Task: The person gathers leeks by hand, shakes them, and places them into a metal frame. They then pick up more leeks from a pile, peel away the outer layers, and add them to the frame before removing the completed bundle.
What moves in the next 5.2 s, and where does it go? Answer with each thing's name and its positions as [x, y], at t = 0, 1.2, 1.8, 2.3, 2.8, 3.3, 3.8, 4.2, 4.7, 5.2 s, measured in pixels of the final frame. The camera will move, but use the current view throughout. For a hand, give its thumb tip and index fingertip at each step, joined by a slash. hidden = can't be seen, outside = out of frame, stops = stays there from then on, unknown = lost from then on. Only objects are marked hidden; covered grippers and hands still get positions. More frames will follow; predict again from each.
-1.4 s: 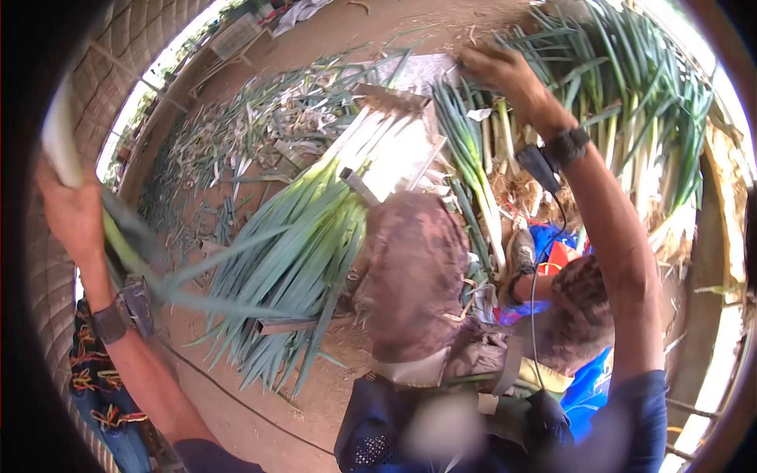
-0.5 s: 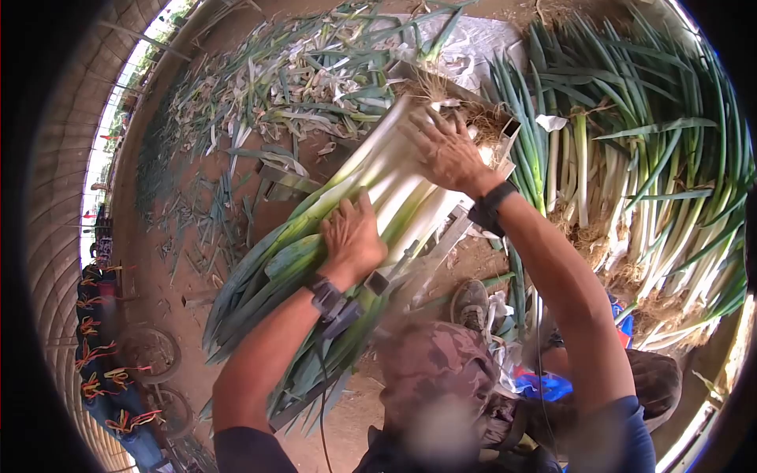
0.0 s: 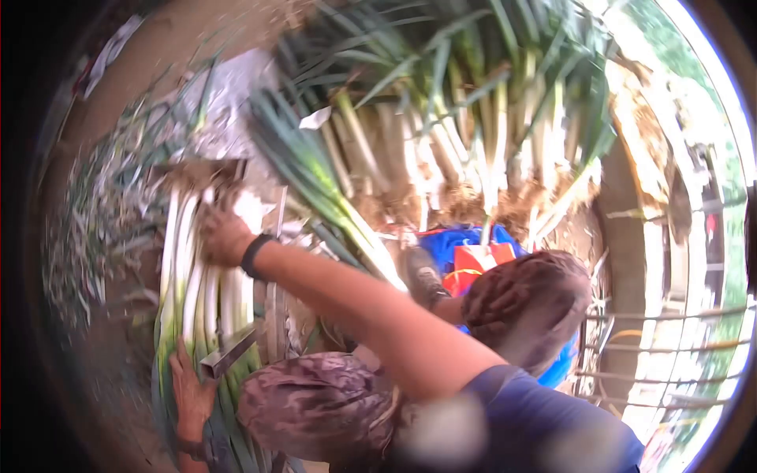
bunch of leeks: hidden [566, 176] [588, 188] [617, 216] [618, 272] [585, 205] [553, 190] [556, 200] [562, 192] [548, 169]
thin leek: hidden [599, 196] [599, 196] [599, 196] [599, 196] [599, 196] [600, 185] [627, 217] [593, 239] [599, 230]
left hand: [214, 376]/[177, 336] [414, 366]/[392, 331] [479, 339]/[467, 309] [599, 364]/[599, 316] [613, 316]/[597, 296] [601, 259]/[589, 247] [580, 251]/[565, 238] [575, 261]/[562, 247] [587, 260]/[572, 247] [581, 237]/[567, 229]
right hand: [209, 267]/[207, 238] [536, 222]/[535, 219] [568, 237]/[560, 233] [595, 301]/[590, 285] [584, 356]/[571, 337] [559, 237]/[558, 231] [575, 217]/[564, 218] [590, 241]/[581, 244] [568, 232]/[575, 227] [579, 154]/[579, 155]

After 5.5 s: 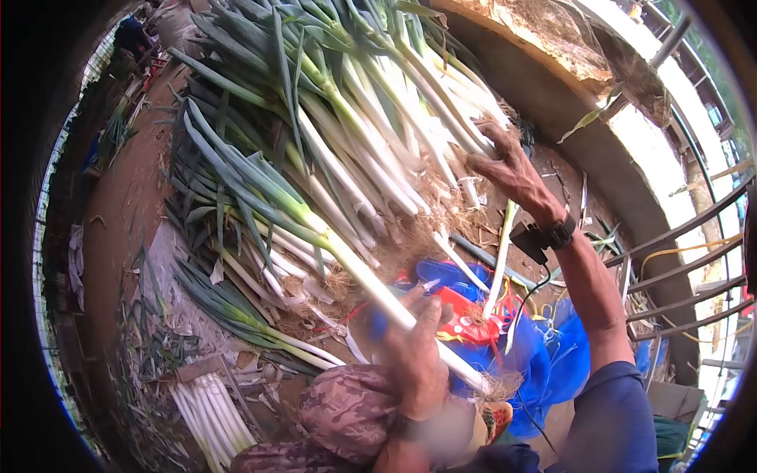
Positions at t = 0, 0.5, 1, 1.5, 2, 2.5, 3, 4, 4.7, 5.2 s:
bunch of leeks: [337, 248] [347, 309] [301, 301] [299, 303] [287, 311] [306, 282] [327, 287] outside outside outside
thin leek: hidden hidden [415, 101] [491, 54] [517, 182] stops
left hand: [434, 303]/[424, 292] [419, 326]/[403, 310] [386, 330]/[380, 330] [391, 342]/[368, 329] [374, 348]/[355, 337] [387, 332]/[372, 323] [396, 342]/[379, 322] outside outside unknown
right hand: [469, 160]/[471, 142] [455, 365]/[433, 336] [427, 183]/[434, 175] [521, 187]/[514, 189] [495, 217]/[506, 209] [416, 133]/[426, 122] [452, 303]/[445, 278] [190, 469]/[155, 435] outside outside

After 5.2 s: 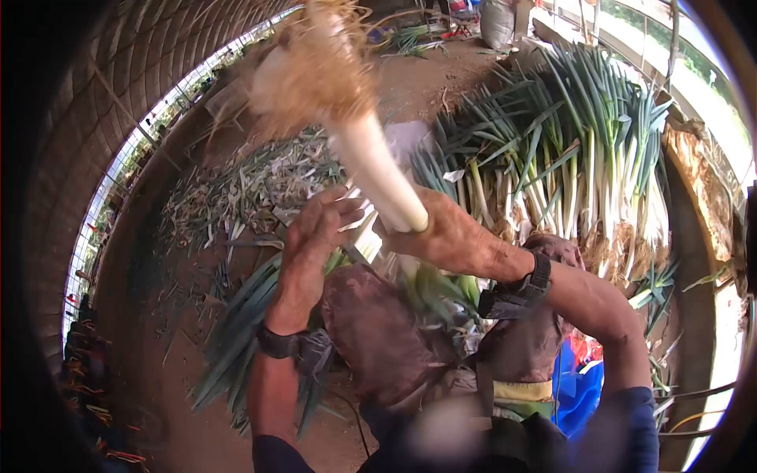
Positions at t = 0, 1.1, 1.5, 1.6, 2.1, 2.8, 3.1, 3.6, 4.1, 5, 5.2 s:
bunch of leeks: [414, 236] [469, 197] [358, 120] [252, 105] [181, 253] [302, 243] [302, 243] [304, 246] [305, 247] [309, 236] [309, 236]
left hand: [337, 217]/[364, 206] [511, 243]/[461, 169] [406, 123]/[353, 82] [311, 103]/[258, 62] [175, 264]/[173, 229] [324, 251]/[304, 230] [291, 234]/[285, 243] [293, 241]/[293, 255] [293, 243]/[283, 248] [311, 263]/[303, 236] [309, 259]/[301, 231]
right hand: [394, 245]/[384, 217] [424, 120]/[432, 116] [358, 59]/outside [343, 39]/outside [467, 149]/[461, 146] [340, 224]/[336, 201] stops

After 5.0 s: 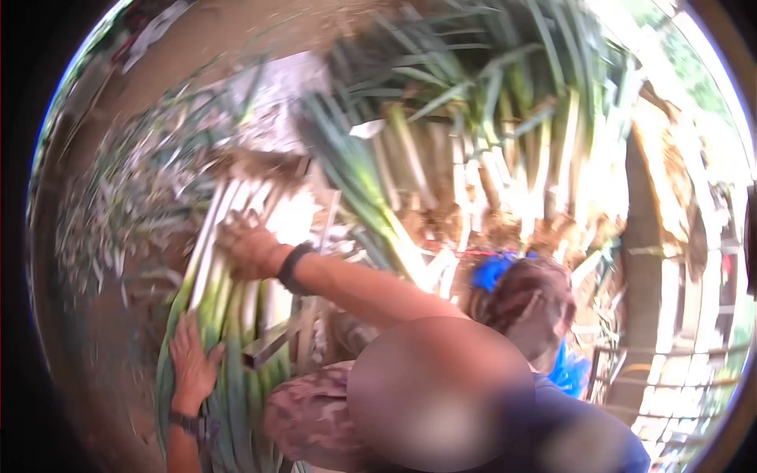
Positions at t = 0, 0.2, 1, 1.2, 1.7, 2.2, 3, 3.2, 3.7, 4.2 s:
bunch of leeks: hidden hidden [595, 147] [589, 147] [609, 153] [609, 156] [585, 139] [588, 161] [559, 413] [634, 397]
left hand: [220, 349]/[189, 313] [215, 350]/[185, 313] [624, 428]/[644, 392] [603, 386]/[617, 357] [541, 332]/[538, 307] [537, 332]/[535, 306] [515, 339]/[513, 310] [499, 292]/[495, 244] [525, 376]/[549, 352] [619, 411]/[641, 372]
right hand: [234, 279]/[217, 242] [284, 264]/[274, 234] [577, 186]/[585, 175] [573, 190]/[577, 185] [589, 177]/[591, 181] [597, 178]/[596, 177] [574, 182]/[563, 174] [563, 213]/[554, 203] [567, 437]/[541, 447] [686, 427]/[709, 350]

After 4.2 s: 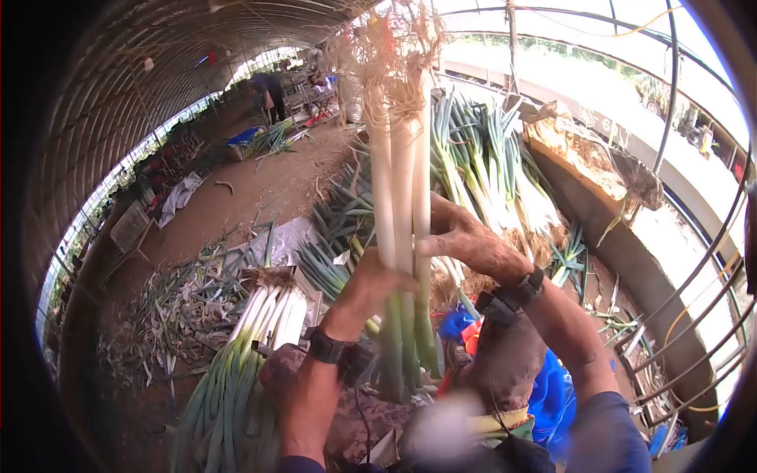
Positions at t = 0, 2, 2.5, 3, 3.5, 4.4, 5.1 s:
bunch of leeks: [405, 266] [93, 393] [188, 363] [216, 335] [213, 331] [207, 350] [229, 332]
left hand: [409, 283]/[418, 257] [94, 404]/[78, 383] [190, 382]/[189, 380] [215, 352]/[216, 352] [219, 354]/[218, 350] [214, 379]/[199, 366] [229, 355]/[222, 336]
right hand: [413, 234]/[398, 200] [266, 306]/[262, 295] [236, 352]/[231, 346] [233, 304]/[232, 305] [230, 297]/[238, 307] [226, 301]/[240, 307] [406, 342]/[410, 340]

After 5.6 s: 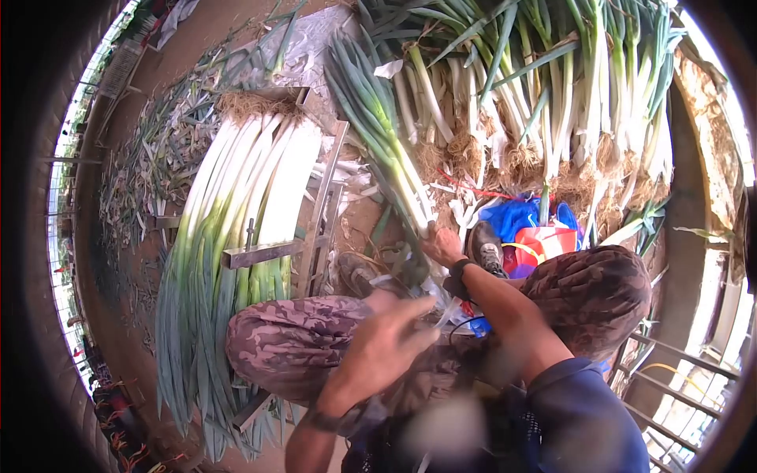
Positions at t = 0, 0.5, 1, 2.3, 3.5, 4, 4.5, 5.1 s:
pair of leeks: [396, 171] [388, 160] [401, 157] [409, 156] [430, 155] [452, 178] [448, 184] [428, 170]
single leek: hidden hidden [622, 84] [642, 91] [675, 73] [502, 149] [481, 175] [465, 167]
left hand: [432, 331]/[422, 294] [414, 252]/[394, 243] [467, 268]/[461, 246] [465, 276]/[463, 261] [487, 269]/[479, 256] [494, 259]/[494, 253] [478, 265]/[476, 263] [474, 275]/[467, 264]
right hand: [415, 238]/[429, 230] [407, 247]/[407, 241] [538, 176]/[543, 178] [622, 134]/[642, 135] [648, 115]/[646, 123] [483, 299]/[489, 264] [539, 204]/[542, 198] [616, 108]/[622, 105]

